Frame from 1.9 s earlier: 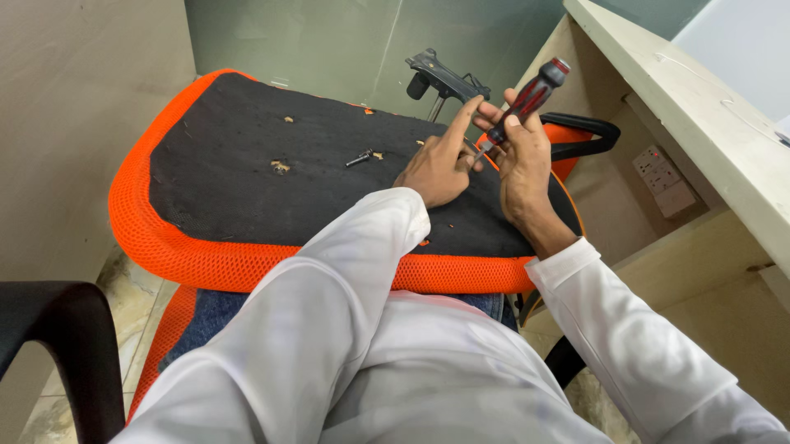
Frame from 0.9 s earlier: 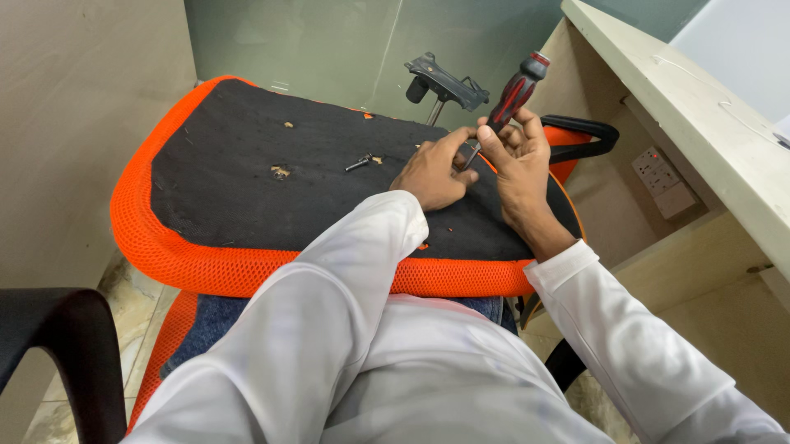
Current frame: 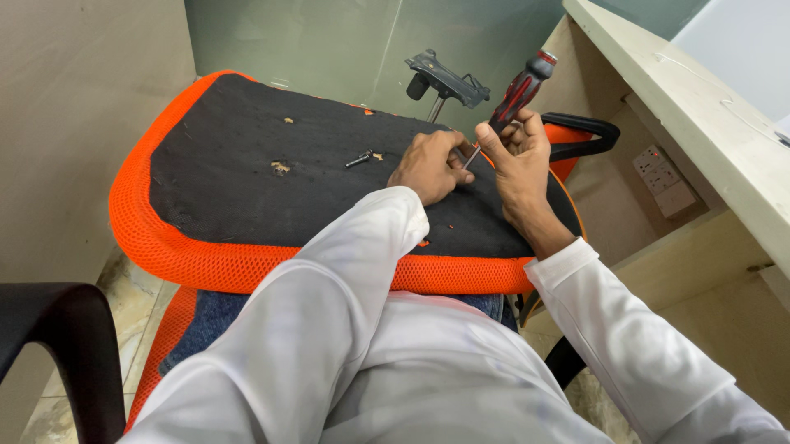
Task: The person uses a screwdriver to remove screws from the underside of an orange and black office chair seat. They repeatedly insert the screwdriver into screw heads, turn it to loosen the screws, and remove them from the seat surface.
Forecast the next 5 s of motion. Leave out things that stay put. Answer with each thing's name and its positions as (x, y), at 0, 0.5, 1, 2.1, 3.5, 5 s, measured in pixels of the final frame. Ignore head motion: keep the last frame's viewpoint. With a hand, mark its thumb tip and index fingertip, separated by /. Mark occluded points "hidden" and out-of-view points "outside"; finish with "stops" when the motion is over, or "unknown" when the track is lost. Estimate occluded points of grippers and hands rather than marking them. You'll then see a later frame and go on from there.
red and black screwdriver: (509, 107) (506, 106) (514, 111) (508, 107) (523, 118) (512, 113)
right hand: (480, 128)/(498, 113) (484, 127)/(505, 104) (501, 129)/(498, 95) (485, 128)/(499, 113) (499, 119)/(506, 95) (484, 123)/(500, 105)

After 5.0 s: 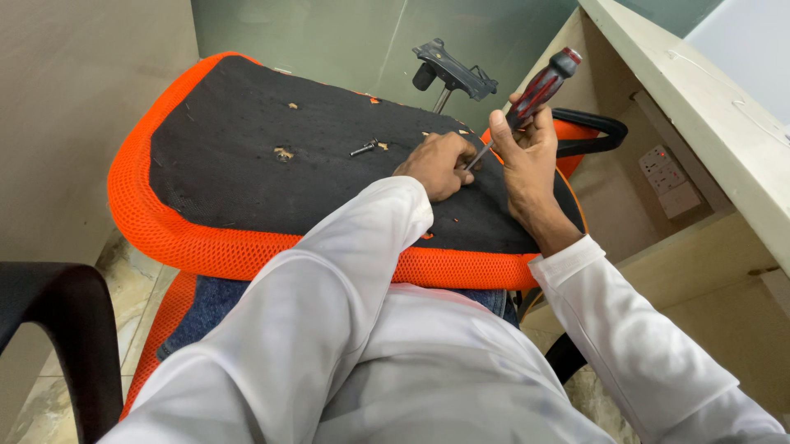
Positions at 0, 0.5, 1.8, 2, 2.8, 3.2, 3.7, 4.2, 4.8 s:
right hand: (494, 117)/(511, 99) (497, 113)/(515, 100) (501, 116)/(512, 108) (501, 117)/(512, 108) (520, 111)/(511, 108) (520, 111)/(510, 107) (500, 114)/(508, 106) (497, 118)/(507, 104) (504, 123)/(508, 93)

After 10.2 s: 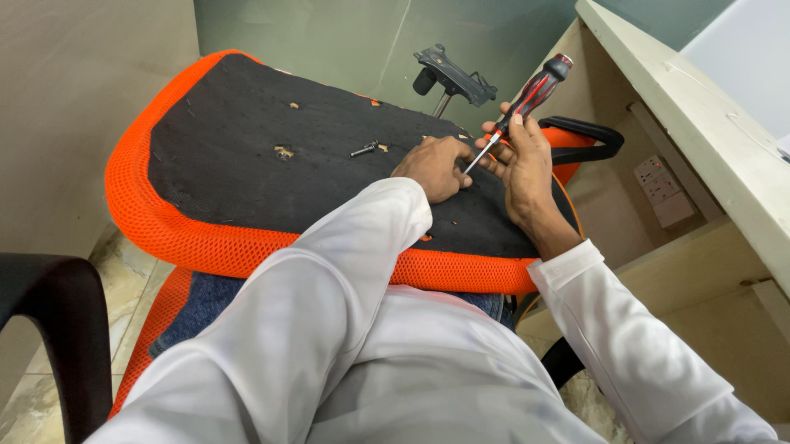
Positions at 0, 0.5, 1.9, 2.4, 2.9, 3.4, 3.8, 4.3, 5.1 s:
left hand: (466, 183)/(473, 165) (468, 187)/(466, 174) (466, 186)/(465, 176) (463, 180)/(473, 168) (459, 180)/(468, 179) (464, 184)/(467, 179) (472, 187)/(469, 172) (463, 182)/(471, 164) (464, 184)/(472, 161)
right hand: (520, 115)/(502, 108) (499, 123)/(503, 113) (490, 123)/(501, 115) (499, 121)/(503, 109) (505, 125)/(499, 106) (497, 123)/(495, 111) (497, 122)/(503, 112) (500, 125)/(500, 110) (492, 124)/(488, 116)

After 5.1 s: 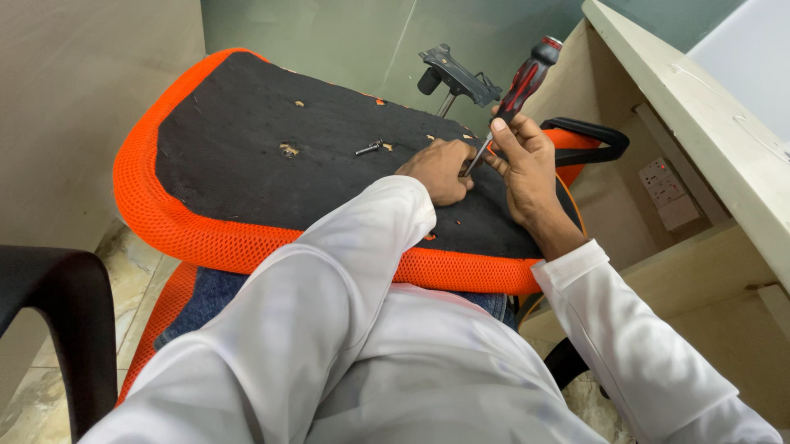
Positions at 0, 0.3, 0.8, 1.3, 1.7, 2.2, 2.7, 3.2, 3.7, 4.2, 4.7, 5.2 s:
left hand: (468, 183)/(476, 160) (461, 179)/(478, 164) (464, 184)/(471, 173) (466, 182)/(475, 173) (465, 175)/(473, 174) (464, 182)/(468, 180) (464, 179)/(475, 164) (465, 181)/(470, 177) (465, 181)/(471, 175) (469, 189)/(466, 180) (472, 186)/(478, 171) (466, 181)/(469, 176)
right hand: (497, 123)/(493, 115) (511, 121)/(506, 105) (499, 125)/(502, 113) (502, 124)/(506, 109) (510, 124)/(505, 105) (492, 125)/(496, 113) (499, 126)/(500, 115) (513, 125)/(502, 109) (503, 122)/(499, 111) (496, 126)/(497, 114) (500, 123)/(502, 111) (507, 123)/(503, 107)

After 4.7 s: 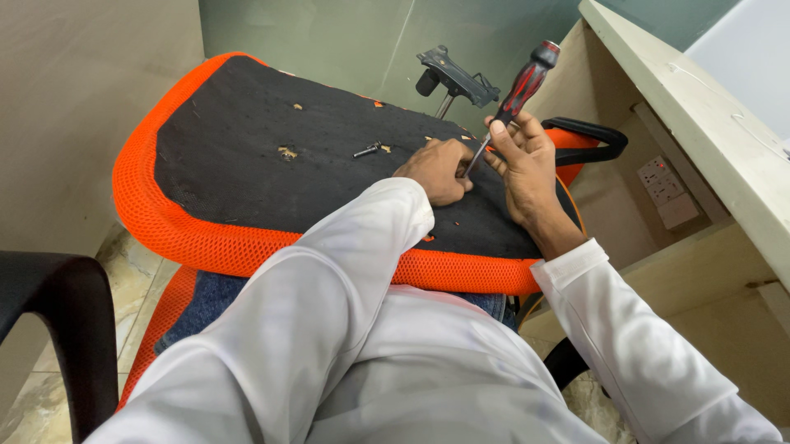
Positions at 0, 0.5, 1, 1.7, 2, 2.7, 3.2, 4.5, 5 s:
left hand: (469, 186)/(474, 171) (463, 182)/(466, 176) (463, 180)/(465, 174) (465, 183)/(471, 169) (473, 186)/(469, 169) (469, 192)/(467, 180) (462, 174)/(472, 175) stops
right hand: (496, 123)/(498, 111) (503, 123)/(498, 107) (509, 125)/(499, 106) (506, 122)/(498, 103) (493, 125)/(495, 115) (491, 126)/(497, 115) (506, 130)/(500, 101) (509, 128)/(502, 103) (514, 119)/(502, 105)

